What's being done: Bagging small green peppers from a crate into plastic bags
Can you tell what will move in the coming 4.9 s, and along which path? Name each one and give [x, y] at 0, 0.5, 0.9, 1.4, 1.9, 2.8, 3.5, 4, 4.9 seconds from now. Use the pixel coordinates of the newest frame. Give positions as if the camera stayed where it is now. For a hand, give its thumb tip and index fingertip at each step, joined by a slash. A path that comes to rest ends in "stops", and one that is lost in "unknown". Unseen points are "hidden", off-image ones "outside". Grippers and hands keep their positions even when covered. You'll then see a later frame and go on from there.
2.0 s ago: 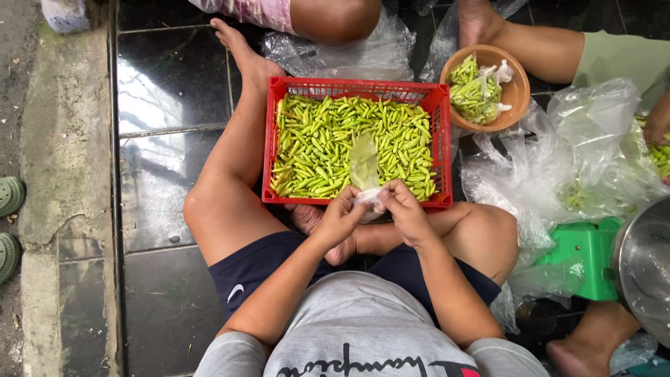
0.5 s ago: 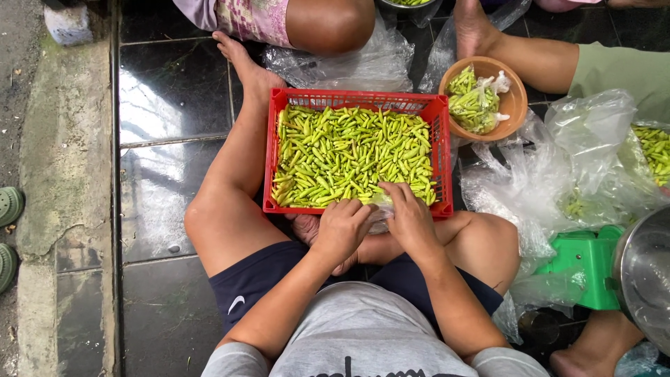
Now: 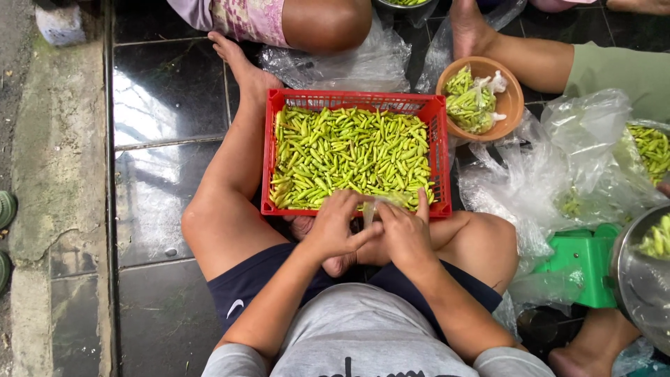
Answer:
small clear plastic bag: [372, 210] [339, 183] [340, 174] [345, 176] [344, 175] [341, 175] [351, 189] [345, 189] [342, 181]
left hand: [381, 230]/[373, 201] [359, 199]/[344, 165] [357, 188]/[338, 153] [358, 192]/[345, 157] [358, 189]/[342, 154] [356, 190]/[342, 152] [360, 208]/[359, 176] [357, 205]/[355, 176] [355, 201]/[347, 156]
right hand: [381, 219]/[377, 207] [406, 149]/[397, 144] [415, 160]/[416, 160] [358, 170]/[356, 151] [423, 145]/[427, 145] [349, 175]/[345, 164] [295, 166]/[286, 138] [323, 163]/[319, 146] [353, 186]/[343, 176]

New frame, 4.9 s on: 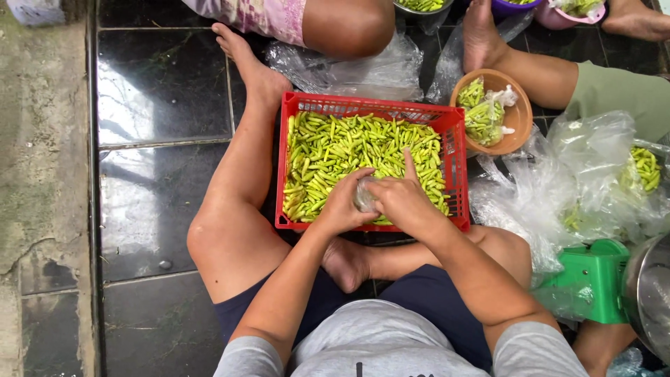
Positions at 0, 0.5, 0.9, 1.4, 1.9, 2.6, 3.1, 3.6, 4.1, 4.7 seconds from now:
small clear plastic bag: [365, 195] [359, 184] [364, 183] [364, 183] [362, 182] [363, 183] [362, 182] [359, 177] [357, 176] [366, 183]
small green pepper: hidden hidden [397, 181] [366, 187] hidden hidden hidden hidden hidden hidden
left hand: [378, 216]/[373, 169] [377, 205]/[362, 161] [379, 201]/[363, 159] [378, 203]/[363, 158] [378, 200]/[360, 156] [377, 202]/[362, 158] [378, 200]/[361, 157] [378, 191]/[355, 150] [376, 191]/[353, 152] [378, 203]/[366, 159]
right hand: [376, 199]/[366, 189] [410, 157]/[401, 150] [394, 189]/[396, 176] [385, 184]/[384, 164] [402, 172]/[406, 170] [379, 179]/[377, 172] [383, 173]/[381, 166] [400, 210]/[397, 202] [386, 205]/[385, 187] [393, 191]/[385, 173]

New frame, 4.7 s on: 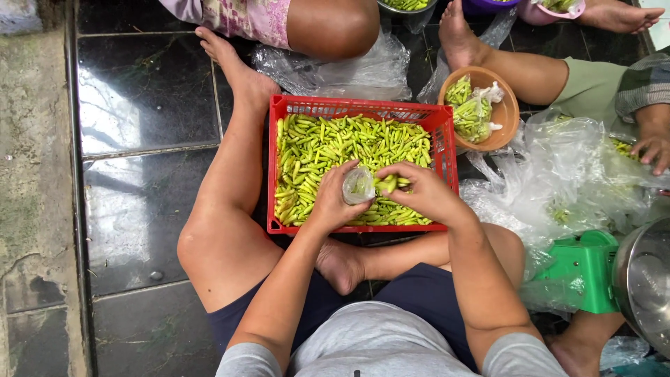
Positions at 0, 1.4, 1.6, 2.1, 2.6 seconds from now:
bunch of small green peppers: [389, 184] [358, 184] [359, 186] hidden hidden
left hand: [371, 205]/[357, 161] [369, 204]/[356, 164] [368, 205]/[357, 166] [355, 184]/[349, 165] [348, 188]/[345, 172]
right hand: [385, 193]/[377, 174] [373, 182]/[363, 183] [364, 193]/[361, 189] [363, 188]/[350, 171] [365, 183]/[359, 175]

